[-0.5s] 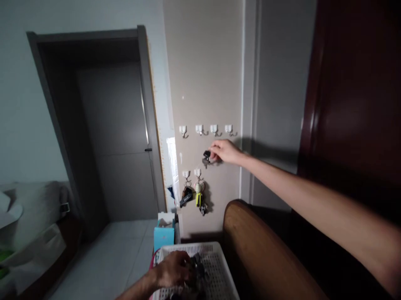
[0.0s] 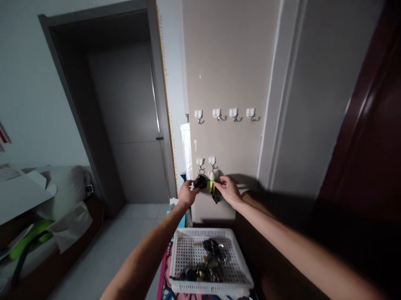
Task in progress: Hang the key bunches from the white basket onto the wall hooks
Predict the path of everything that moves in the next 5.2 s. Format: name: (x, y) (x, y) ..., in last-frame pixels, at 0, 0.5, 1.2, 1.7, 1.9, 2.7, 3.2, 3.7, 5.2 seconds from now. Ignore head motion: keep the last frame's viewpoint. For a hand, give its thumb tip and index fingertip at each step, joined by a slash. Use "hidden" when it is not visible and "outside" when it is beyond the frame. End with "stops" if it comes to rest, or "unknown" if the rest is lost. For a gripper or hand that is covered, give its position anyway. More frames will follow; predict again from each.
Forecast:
key bunch with black car fob: (200, 182) (196, 179) (200, 175) (201, 181) (207, 190) (193, 261) stops
key bunch with yellow-green and white charms: (213, 186) (216, 180) (212, 207) (218, 219) (219, 225) (220, 267) stops
left hand: (197, 190)/(193, 183) (195, 169)/(197, 168) (199, 164)/(199, 164) (204, 167)/(204, 166) (205, 185)/(205, 187) (201, 164)/(195, 161) (186, 195)/(186, 192) (193, 257)/(195, 248) (195, 254)/(198, 250)
right hand: (215, 185)/(216, 181) (216, 163)/(214, 166) (211, 190)/(209, 195) (217, 203)/(215, 209) (217, 205)/(214, 209) (214, 159)/(215, 162) (222, 198)/(221, 199) (230, 262)/(224, 261) (227, 243)/(223, 245)

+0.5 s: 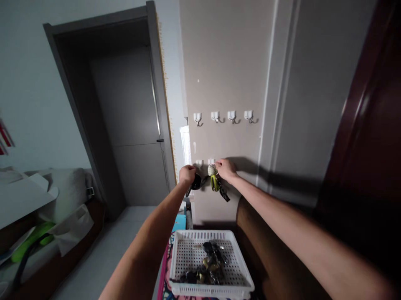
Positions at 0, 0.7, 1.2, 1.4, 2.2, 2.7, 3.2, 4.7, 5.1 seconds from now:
blue-black keys on metal clip: (212, 250) (212, 250) (212, 250) (212, 250) (212, 250) (212, 250) (212, 250) (212, 250) (216, 240)
key bunch with black car fob: (195, 181) (200, 177) (200, 182) (206, 192) (193, 263) stops
key bunch with yellow-green and white charms: (216, 182) (211, 209) (217, 221) (218, 227) (220, 269) stops
left hand: (195, 171)/(196, 170) (199, 166)/(199, 166) (204, 168)/(204, 168) (204, 187)/(205, 189) (201, 165)/(195, 163) (186, 197)/(186, 194) (193, 260)/(196, 251) (195, 256)/(198, 252) (193, 253)/(197, 248)
right hand: (215, 165)/(214, 168) (211, 192)/(208, 196) (217, 205)/(214, 210) (217, 207)/(213, 211) (213, 161)/(214, 163) (221, 199)/(221, 201) (230, 264)/(224, 263) (227, 245)/(223, 247) (222, 228)/(222, 233)

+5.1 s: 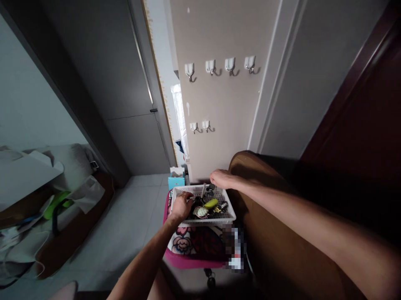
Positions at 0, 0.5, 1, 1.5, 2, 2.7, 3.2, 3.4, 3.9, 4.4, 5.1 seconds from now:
blue-black keys on metal clip: (209, 189) (202, 181) (200, 181) (199, 180) (200, 177) (207, 181) (206, 180) (206, 178) (199, 147) (199, 117) (194, 105)
left hand: (190, 200)/(193, 197) (207, 189)/(205, 189) (206, 186)/(203, 188) (201, 180)/(203, 182) (201, 180)/(203, 185) (206, 177)/(206, 177) (209, 173)/(209, 177) (208, 170)/(208, 176) (198, 152)/(198, 142) (195, 118)/(196, 106) (193, 112)/(194, 101)
right hand: (214, 181)/(215, 185) (205, 172)/(205, 174) (203, 184)/(199, 176) (207, 182)/(197, 177) (208, 170)/(201, 172) (211, 167)/(208, 167) (209, 165)/(210, 163) (208, 164)/(208, 164) (196, 137)/(196, 136) (194, 97)/(198, 94) (195, 90)/(193, 89)

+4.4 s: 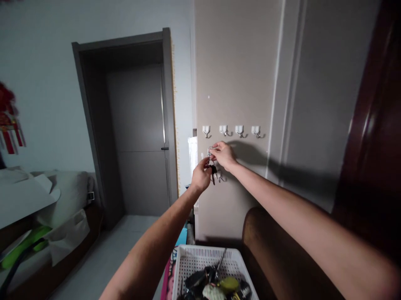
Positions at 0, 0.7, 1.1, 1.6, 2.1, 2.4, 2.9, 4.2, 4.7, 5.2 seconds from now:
black keys with brass blade on metal clip: hidden hidden hidden hidden hidden hidden hidden hidden (204, 279) (202, 266)
blue-black keys on metal clip: (212, 167) (207, 155) stops
key bunch with yellow-green and white charms: (224, 287) (224, 287) (224, 287) (224, 287) (227, 272) (233, 270) (235, 268) (237, 277) stops
left hand: (210, 170)/(210, 159) (207, 163)/(208, 153) (204, 242)/(206, 232) (197, 284)/(199, 269) (193, 271)/(197, 264) (191, 266)/(195, 257) (207, 271)/(209, 266) (205, 262)/(207, 257) (196, 293)/(198, 296) (204, 249)/(204, 241)
right hand: (209, 150)/(212, 149) (209, 144)/(207, 143) (220, 251)/(217, 251) (225, 276)/(228, 282) (237, 257)/(240, 264) (249, 259)/(247, 260) (252, 256)/(248, 255) (223, 260)/(212, 253) (226, 264)/(215, 268) (217, 270)/(211, 267)

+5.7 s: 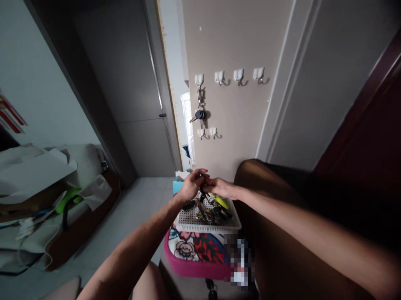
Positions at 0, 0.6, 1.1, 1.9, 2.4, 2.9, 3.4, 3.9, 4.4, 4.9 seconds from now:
black keys with brass blade on metal clip: (203, 192) (211, 178) (221, 118) (220, 111) stops
key bunch with yellow-green and white charms: (220, 202) (220, 202) (220, 202) (220, 202) (213, 196) (214, 200) (219, 202) (218, 198) (215, 198) (215, 201)
left hand: (205, 179)/(207, 173) (207, 162)/(206, 156) (211, 147)/(213, 139) (206, 170)/(209, 162) (195, 217)/(203, 211) (199, 216)/(201, 213) (195, 211)/(198, 207) (193, 204)/(195, 200) (198, 208)/(198, 206) (196, 215)/(198, 205)
right hand: (204, 192)/(206, 193) (210, 168)/(206, 172) (222, 102)/(219, 109) (219, 130)/(219, 132) (221, 216)/(213, 211) (224, 219)/(219, 216) (219, 206)/(216, 206) (221, 206)/(218, 205) (218, 208)/(216, 206) (223, 204)/(222, 202)

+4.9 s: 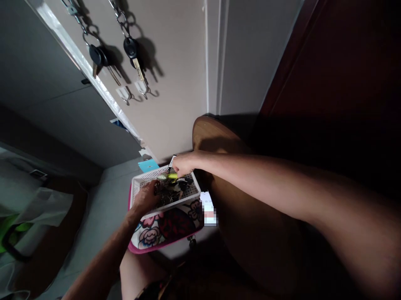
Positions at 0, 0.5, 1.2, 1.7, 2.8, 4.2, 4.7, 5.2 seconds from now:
key bunch with gold charm: (162, 191) (161, 192) (156, 191) (154, 186) (159, 164) (157, 193) (158, 183) (158, 192)
left hand: (157, 195)/(159, 183) (155, 202)/(156, 185) (152, 192)/(153, 179) (149, 190)/(150, 177) (165, 169)/(167, 165) (154, 192)/(158, 189) (171, 197)/(176, 187) (164, 204)/(168, 203)
right hand: (179, 176)/(179, 173) (185, 173)/(185, 172) (183, 181)/(176, 174) (180, 174)/(176, 174) (162, 152)/(163, 154) (176, 196)/(172, 197) (176, 179)/(176, 182) (173, 183)/(176, 187)

